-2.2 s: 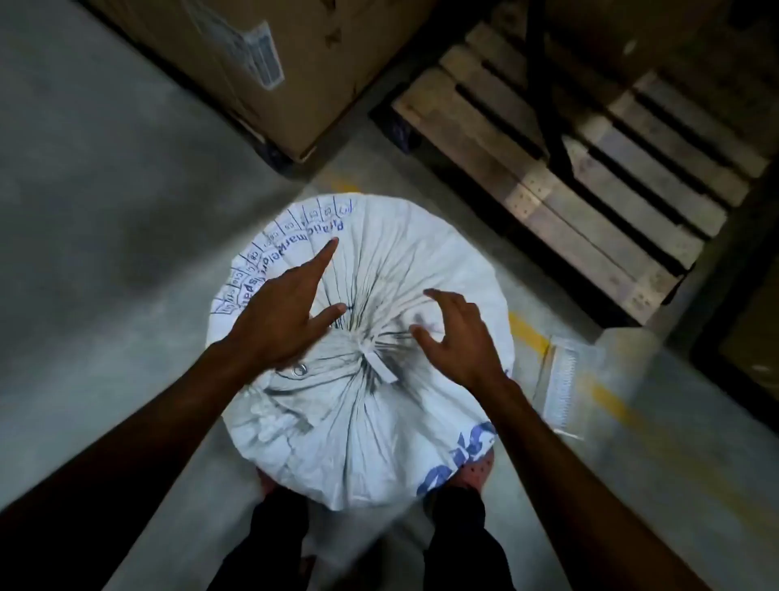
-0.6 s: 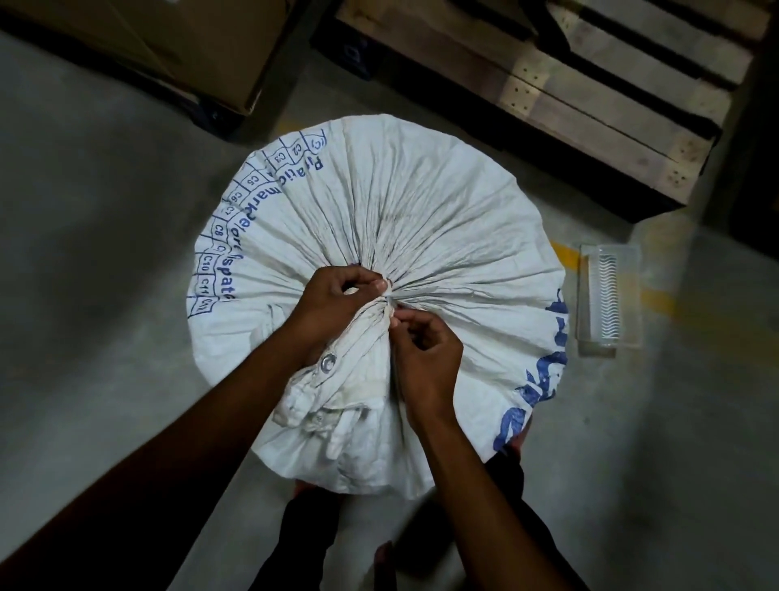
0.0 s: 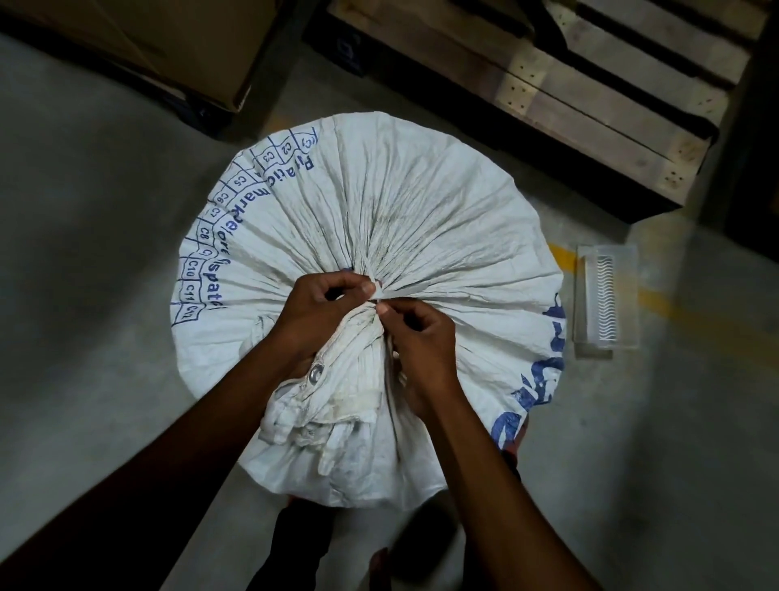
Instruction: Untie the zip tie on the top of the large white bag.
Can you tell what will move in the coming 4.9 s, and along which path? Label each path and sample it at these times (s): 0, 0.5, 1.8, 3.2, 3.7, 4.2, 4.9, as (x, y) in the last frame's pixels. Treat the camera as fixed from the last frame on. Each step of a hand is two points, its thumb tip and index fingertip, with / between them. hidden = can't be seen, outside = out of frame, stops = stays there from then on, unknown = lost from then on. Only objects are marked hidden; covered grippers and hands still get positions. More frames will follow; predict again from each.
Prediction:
white plastic zip tie: (376, 300) (395, 305) (383, 292) (416, 353) (436, 395) (433, 390) (444, 435)
left hand: (370, 286)/(374, 288) (381, 290)/(386, 289) (364, 281)/(366, 283) (413, 298)/(403, 274) (427, 337)/(391, 293) (434, 325)/(392, 290) (425, 353)/(410, 281)
right hand: (380, 309)/(378, 306) (390, 320)/(390, 314) (410, 307)/(405, 312) (436, 359)/(422, 350) (448, 391)/(444, 398) (443, 387)/(438, 392) (450, 427)/(439, 428)

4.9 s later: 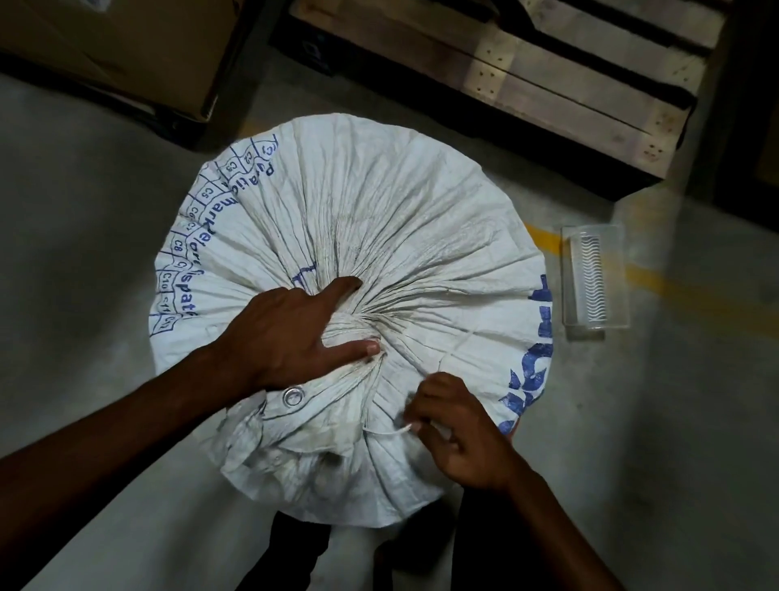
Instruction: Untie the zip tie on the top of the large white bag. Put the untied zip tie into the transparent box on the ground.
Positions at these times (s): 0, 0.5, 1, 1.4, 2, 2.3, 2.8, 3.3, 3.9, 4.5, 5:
white plastic zip tie: (409, 425) (464, 386) (439, 351) (447, 362) (494, 342) (518, 328) (532, 304) (650, 233) (665, 255) (615, 276) (603, 284)
left hand: (377, 346)/(364, 276) (394, 336)/(371, 276) (393, 349)/(406, 339) (405, 392)/(390, 364) (445, 363)/(425, 345) (425, 410)/(456, 358) (451, 282)/(448, 288) (605, 208)/(601, 203) (641, 246)/(629, 243) (596, 268)/(594, 257) (589, 271)/(587, 264)
right hand: (417, 418)/(404, 420) (479, 378)/(472, 375) (436, 349)/(450, 322) (447, 353)/(459, 329) (496, 341)/(496, 328) (512, 333)/(515, 314) (534, 306)/(536, 283) (639, 245)/(655, 231) (665, 265)/(666, 258) (618, 288)/(620, 284) (618, 295)/(621, 288)

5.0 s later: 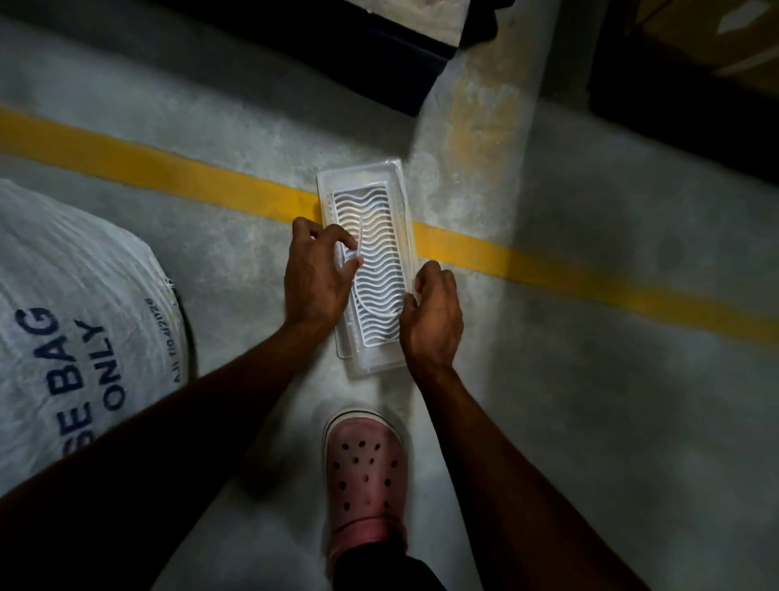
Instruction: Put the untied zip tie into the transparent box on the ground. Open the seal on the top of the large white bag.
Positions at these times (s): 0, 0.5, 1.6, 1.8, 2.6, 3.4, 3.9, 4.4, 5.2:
white plastic zip tie: (387, 280) (371, 271) hidden hidden hidden hidden hidden hidden hidden

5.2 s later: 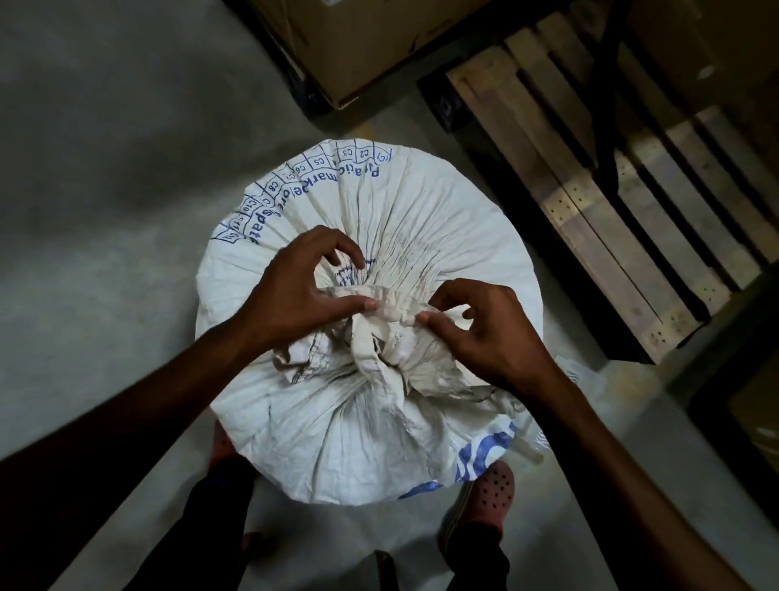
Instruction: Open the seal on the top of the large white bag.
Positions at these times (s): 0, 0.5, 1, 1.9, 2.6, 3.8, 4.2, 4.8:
large white woven bag: (370, 322) (371, 323) (369, 322) (369, 323) (370, 323) (372, 322) (371, 317) (374, 341)
left hand: (377, 303)/(358, 272) (405, 347)/(397, 305) (386, 283)/(379, 237) (376, 348)/(395, 318) (362, 319)/(338, 326) (352, 320)/(347, 314) (303, 376)/(337, 253) (332, 373)/(336, 382)
right hand: (418, 311)/(431, 316) (430, 280)/(439, 285) (423, 329)/(440, 307) (431, 300)/(406, 295) (458, 322)/(452, 318) (473, 376)/(472, 363) (478, 401)/(461, 342) (447, 429)/(475, 412)

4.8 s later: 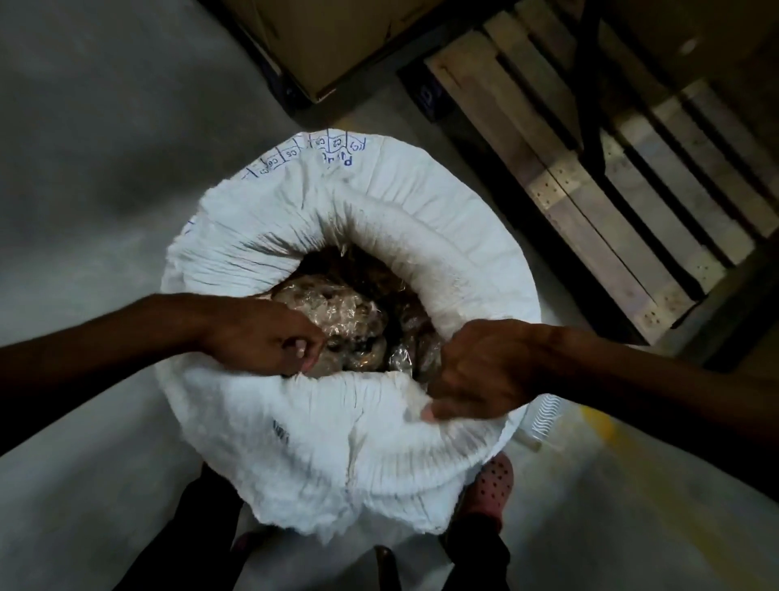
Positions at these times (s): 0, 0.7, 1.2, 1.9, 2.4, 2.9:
large white woven bag: (349, 329) (347, 311) (350, 304) (333, 302) (344, 313) (349, 313)
left hand: (302, 361)/(306, 370) (311, 398)/(330, 264) (305, 383)/(304, 224) (264, 392)/(274, 211) (281, 328)/(325, 244) (297, 256)/(357, 190)
right hand: (418, 412)/(450, 394) (435, 425)/(416, 318) (424, 388)/(415, 239) (440, 344)/(443, 191) (421, 374)/(366, 296) (428, 427)/(351, 406)

